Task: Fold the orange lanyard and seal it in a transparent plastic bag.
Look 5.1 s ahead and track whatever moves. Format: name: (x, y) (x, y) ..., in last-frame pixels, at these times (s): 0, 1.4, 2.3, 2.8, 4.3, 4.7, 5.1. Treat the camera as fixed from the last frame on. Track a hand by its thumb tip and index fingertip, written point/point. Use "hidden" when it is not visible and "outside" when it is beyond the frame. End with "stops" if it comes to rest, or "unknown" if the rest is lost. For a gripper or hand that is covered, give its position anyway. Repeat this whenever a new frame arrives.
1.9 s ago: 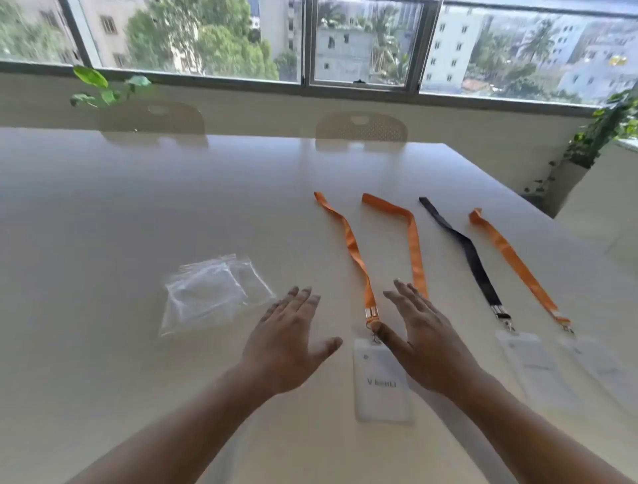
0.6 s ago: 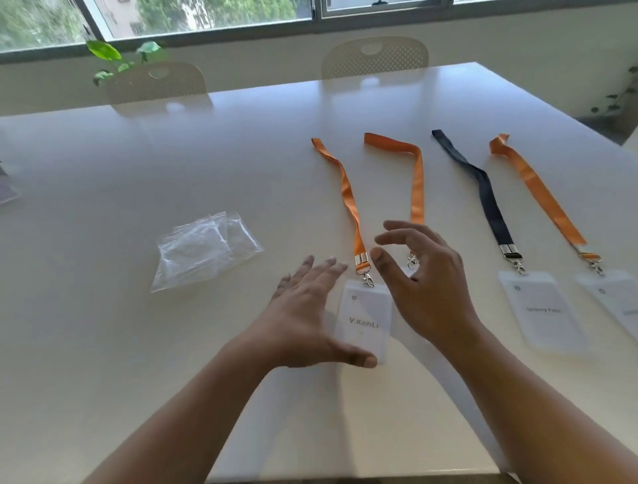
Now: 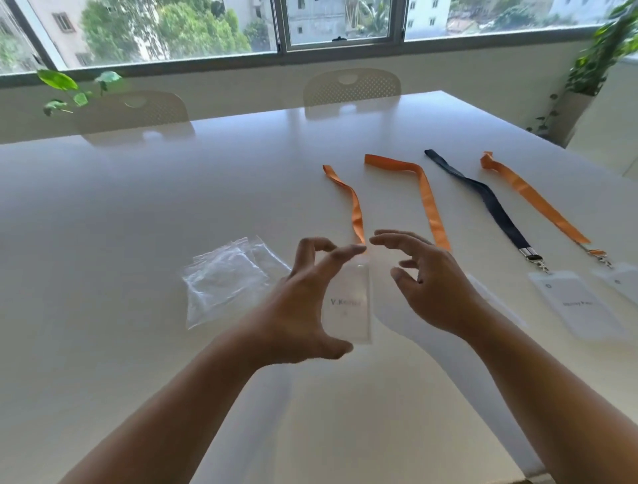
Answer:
orange lanyard with name badge: (354, 271) (309, 232) (312, 221) (328, 230) (282, 228) (312, 234) (324, 247)
left hand: (351, 346)/(364, 248) (294, 245)/(289, 239) (298, 246)/(292, 238) (311, 252)/(312, 232) (279, 242)/(276, 231) (305, 249)/(306, 235) (314, 263)/(315, 251)
right hand: (391, 268)/(369, 238) (321, 252)/(318, 260) (325, 140)/(311, 146) (318, 179)/(307, 175) (305, 258)/(299, 273) (314, 198)/(302, 210) (319, 203)/(310, 213)

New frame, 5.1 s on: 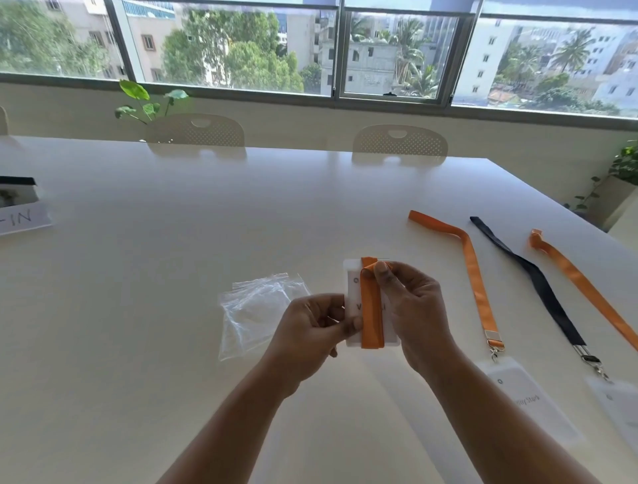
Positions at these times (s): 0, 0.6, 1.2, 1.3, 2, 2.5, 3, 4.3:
orange lanyard with name badge: (371, 304) (353, 332) (355, 338) (357, 342) (358, 336) (365, 328) (371, 335) (387, 350)
transparent plastic zip bag: hidden hidden (260, 314) (255, 315) (267, 284) (321, 286) (350, 293) (363, 279)
left hand: (360, 320)/(362, 307) (346, 307)/(346, 290) (245, 273)/(234, 268) (230, 281)/(212, 283) (249, 265)/(242, 267) (320, 285)/(309, 276) (350, 314)/(349, 299) (368, 315)/(364, 313)
right hand: (380, 263)/(367, 270) (347, 315)/(347, 292) (347, 323)/(351, 290) (348, 321)/(349, 294) (354, 317)/(351, 313) (367, 301)/(356, 300) (370, 301)/(360, 303) (365, 304)/(363, 319)

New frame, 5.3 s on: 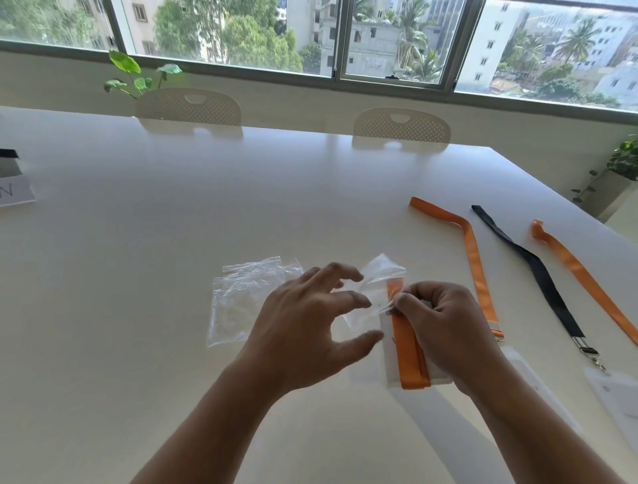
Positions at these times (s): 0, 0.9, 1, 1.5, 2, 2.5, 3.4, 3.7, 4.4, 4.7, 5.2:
orange lanyard with name badge: (407, 339) (403, 357) (404, 360) (422, 344) (387, 228) (389, 233) (350, 300) (350, 309) (361, 317) (361, 324) (360, 318)
transparent plastic zip bag: (371, 286) (382, 302) (372, 294) (359, 286) (356, 306) (352, 307) (346, 306) (350, 309) (360, 318) (361, 325) (359, 319)
left hand: (376, 326)/(369, 307) (360, 318)/(372, 299) (362, 316)/(358, 279) (365, 313)/(354, 270) (374, 324)/(358, 282) (368, 304)/(356, 259) (343, 273)/(345, 270) (337, 267)/(344, 269) (341, 282)/(335, 288) (336, 290)/(329, 297) (333, 280)/(335, 286)
right hand: (396, 289)/(392, 305) (388, 302)/(382, 321) (387, 305)/(381, 323) (413, 311)/(401, 303) (397, 222)/(415, 161) (398, 226)/(414, 175) (359, 250)/(350, 239) (357, 268)/(349, 262) (386, 280)/(386, 286) (390, 287)/(398, 301) (394, 285)/(389, 291)

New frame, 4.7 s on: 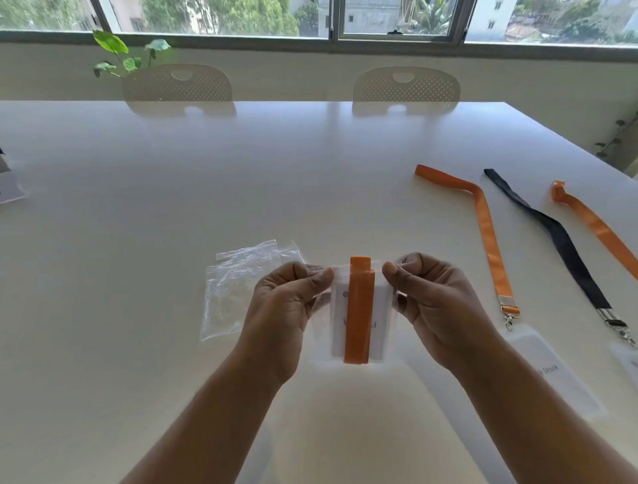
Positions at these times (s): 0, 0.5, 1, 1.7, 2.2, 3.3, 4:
orange lanyard with name badge: (359, 311) (357, 305) (360, 307) (356, 312) (360, 328) (343, 242) (341, 240)
transparent plastic zip bag: (359, 313) (356, 306) (356, 307) (356, 313) (358, 328) (339, 242) (337, 239)
left hand: (329, 277)/(323, 284) (327, 265)/(328, 272) (314, 256)/(321, 263) (344, 266)/(360, 275) (340, 269)/(361, 289) (269, 239)/(277, 248) (333, 294)/(330, 283)
right hand: (389, 270)/(399, 284) (394, 267)/(389, 273) (398, 265)/(391, 268) (389, 270)/(380, 275) (385, 278)/(384, 287) (362, 246)/(354, 237) (350, 247)/(348, 238)

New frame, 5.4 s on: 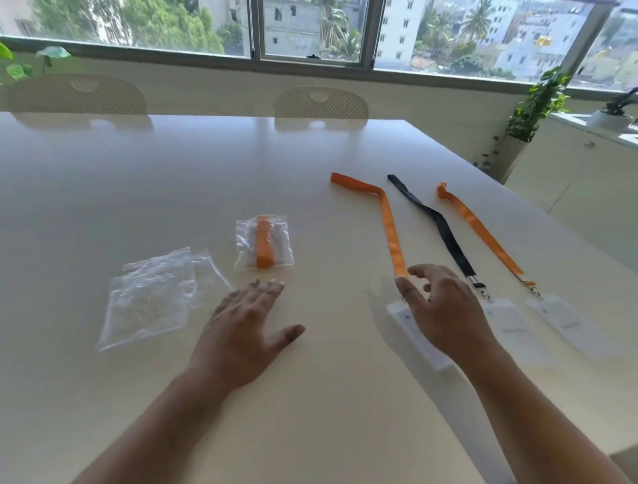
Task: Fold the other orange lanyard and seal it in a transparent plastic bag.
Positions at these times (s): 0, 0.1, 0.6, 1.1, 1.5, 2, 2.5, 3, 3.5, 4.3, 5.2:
orange lanyard with name badge: (397, 257) (397, 257) (395, 269) (339, 275) (296, 282) (288, 250) (267, 241) (288, 252) (311, 282) (275, 221) (285, 264)
left hand: (300, 320)/(280, 273) (304, 322)/(282, 275) (296, 319)/(280, 286) (324, 297)/(317, 274) (287, 283)/(293, 281) (272, 246)/(268, 234) (251, 224)/(245, 207) (269, 259)/(276, 240) (289, 274)/(297, 251) (257, 212)/(253, 195) (272, 257)/(276, 242)
right hand: (398, 278)/(408, 271) (402, 289)/(425, 277) (391, 316)/(414, 284) (317, 273)/(340, 250) (303, 251)/(305, 248) (297, 278)/(281, 273) (280, 275)/(279, 292) (312, 184)/(281, 187) (319, 219)/(296, 215) (276, 277)/(270, 283) (296, 233)/(282, 244)

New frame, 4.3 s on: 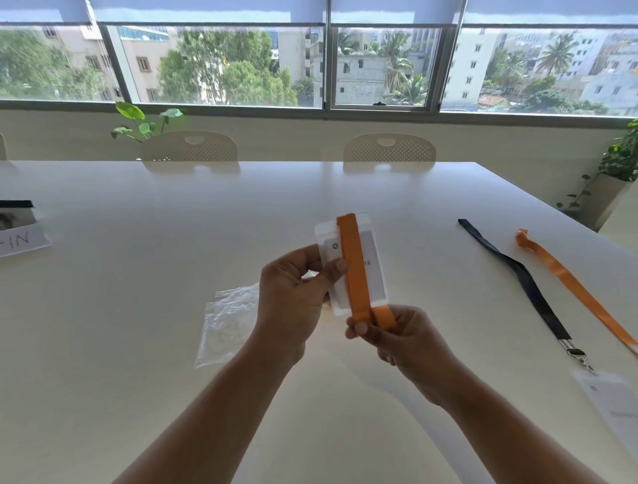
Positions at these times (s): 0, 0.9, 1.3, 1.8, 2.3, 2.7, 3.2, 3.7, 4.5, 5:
orange lanyard with name badge: (354, 267) (360, 309) (370, 325) (351, 331) (358, 346) (361, 353) (364, 346) (363, 346) (370, 346) (368, 353)
transparent plastic zip bag: hidden hidden hidden (237, 329) (232, 329) (230, 338) (272, 280) (347, 299) (354, 298) (341, 300)
left hand: (344, 261)/(342, 246) (352, 302)/(356, 288) (368, 310)/(364, 308) (344, 299)/(342, 320) (228, 295)/(205, 292) (221, 314)/(211, 310) (253, 281)/(246, 287) (325, 321)/(324, 322) (363, 350)/(347, 332) (352, 329)/(349, 333)
right hand: (357, 323)/(349, 327) (380, 284)/(365, 293) (375, 290)/(358, 298) (352, 335)/(352, 295) (357, 344)/(353, 301) (358, 343)/(353, 307) (359, 326)/(354, 312) (367, 316)/(355, 314) (365, 318)/(363, 327) (359, 324)/(358, 335)

